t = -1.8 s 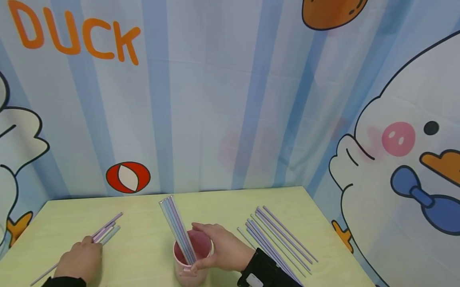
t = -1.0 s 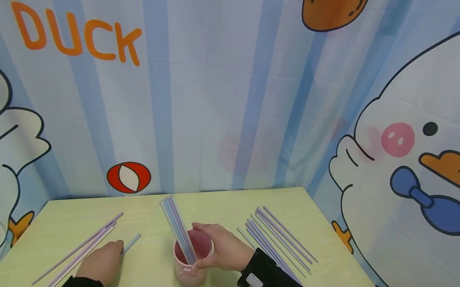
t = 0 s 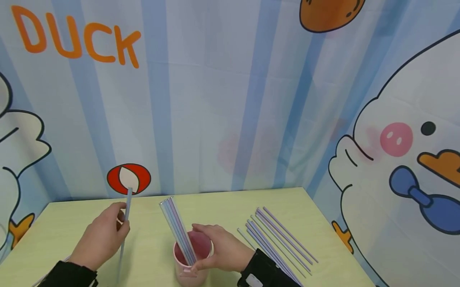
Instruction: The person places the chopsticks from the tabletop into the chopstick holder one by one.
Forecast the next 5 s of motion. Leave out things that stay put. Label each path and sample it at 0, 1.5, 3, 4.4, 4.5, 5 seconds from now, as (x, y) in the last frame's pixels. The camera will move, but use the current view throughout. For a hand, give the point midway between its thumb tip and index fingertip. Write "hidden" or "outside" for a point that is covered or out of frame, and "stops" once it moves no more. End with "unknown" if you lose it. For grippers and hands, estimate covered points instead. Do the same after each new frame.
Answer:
light blue chopstick: (124, 236) (163, 219) hidden hidden hidden hidden
pale cream chopstick: (84, 258) (84, 258) (84, 258) (90, 260) (93, 260) (108, 266)
left hand: (135, 211) (162, 200) (152, 229) (108, 247) (110, 248) (125, 251)

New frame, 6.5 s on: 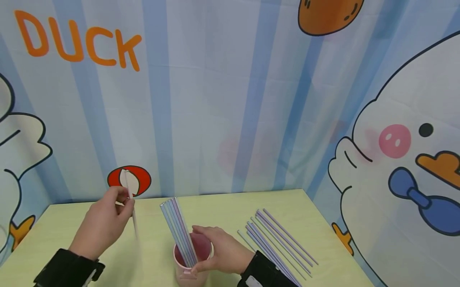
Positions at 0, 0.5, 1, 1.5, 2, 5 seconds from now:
pale cream chopstick: (134, 217) (147, 204) (155, 204) (166, 222) (171, 235) (173, 236)
purple chopstick: (85, 256) (85, 256) (85, 256) (85, 256) (85, 256) (100, 259)
left hand: (139, 194) (147, 182) (156, 182) (164, 201) (171, 216) (119, 250)

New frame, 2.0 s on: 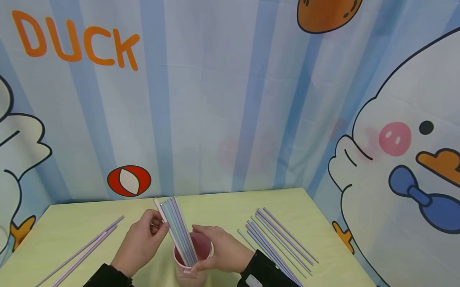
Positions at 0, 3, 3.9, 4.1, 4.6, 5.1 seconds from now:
purple chopstick: (86, 256) (100, 259) (123, 263) (124, 253) (125, 235) (139, 209)
left hand: (171, 216) (119, 249) (140, 246) (139, 235) (135, 211) (141, 187)

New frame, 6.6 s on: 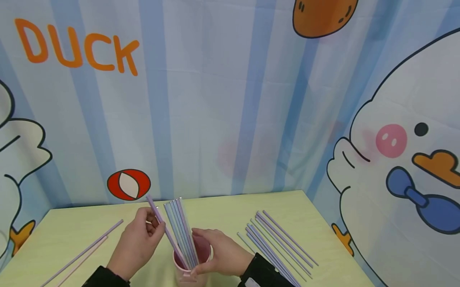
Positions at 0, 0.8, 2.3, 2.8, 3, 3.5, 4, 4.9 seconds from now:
purple chopstick: (167, 233) (174, 237) stops
pink chopstick: (82, 262) (82, 262) (82, 262) (95, 265) (99, 266) (109, 269) (120, 262) (130, 223)
left hand: (166, 214) (175, 226) unknown

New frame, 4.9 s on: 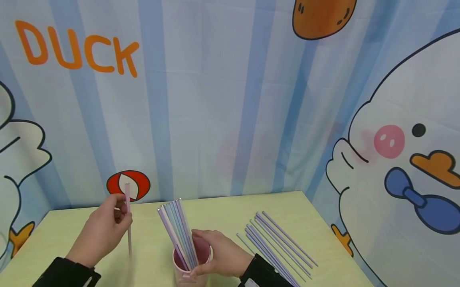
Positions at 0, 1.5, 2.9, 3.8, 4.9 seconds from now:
pink chopstick: (129, 224) (166, 224) (172, 240) stops
purple chopstick: (82, 254) (82, 254) (82, 254) (85, 252) (96, 259)
left hand: (137, 204) (164, 203) (160, 227) (110, 238) (114, 248)

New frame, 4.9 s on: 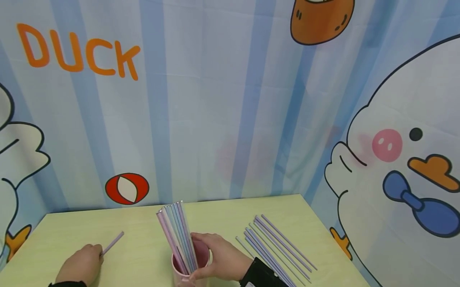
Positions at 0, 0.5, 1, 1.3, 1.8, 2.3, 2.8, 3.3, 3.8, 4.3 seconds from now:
purple chopstick: (93, 263) (106, 268) (119, 273) (125, 274) (126, 253) (126, 238) (139, 217) (152, 213) (162, 226) (168, 238)
left hand: (112, 252) (123, 254) (136, 259) (141, 260) (137, 236) (134, 215) (141, 193) (152, 191) (162, 207) (170, 222)

